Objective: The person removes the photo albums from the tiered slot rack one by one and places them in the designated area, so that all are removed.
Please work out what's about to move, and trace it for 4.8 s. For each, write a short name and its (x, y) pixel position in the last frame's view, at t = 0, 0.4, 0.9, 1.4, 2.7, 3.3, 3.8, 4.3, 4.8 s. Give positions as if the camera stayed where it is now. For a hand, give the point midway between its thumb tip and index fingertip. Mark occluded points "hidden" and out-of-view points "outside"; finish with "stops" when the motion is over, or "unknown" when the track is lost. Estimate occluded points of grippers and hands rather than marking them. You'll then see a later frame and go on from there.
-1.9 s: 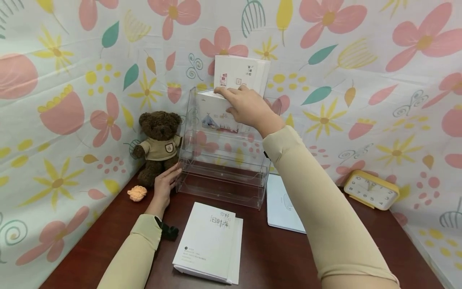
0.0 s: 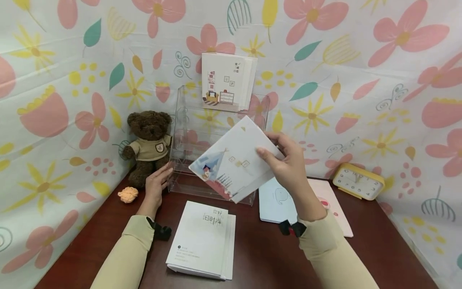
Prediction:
white photo album with blue tent cover: (235, 161) (243, 192) (250, 211) (262, 233) (254, 248) stops
right hand: (266, 144) (270, 175) (272, 193) (270, 205) (257, 218) (256, 220) (256, 220) (256, 220) (259, 201)

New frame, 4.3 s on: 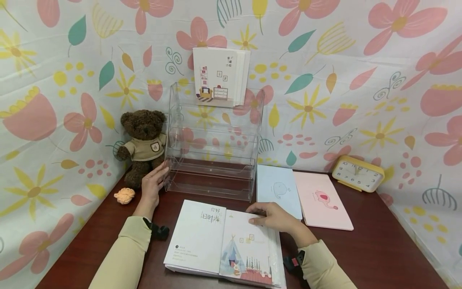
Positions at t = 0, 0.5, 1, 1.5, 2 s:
right hand: (254, 217) (257, 198) (257, 143) (245, 78) (240, 57)

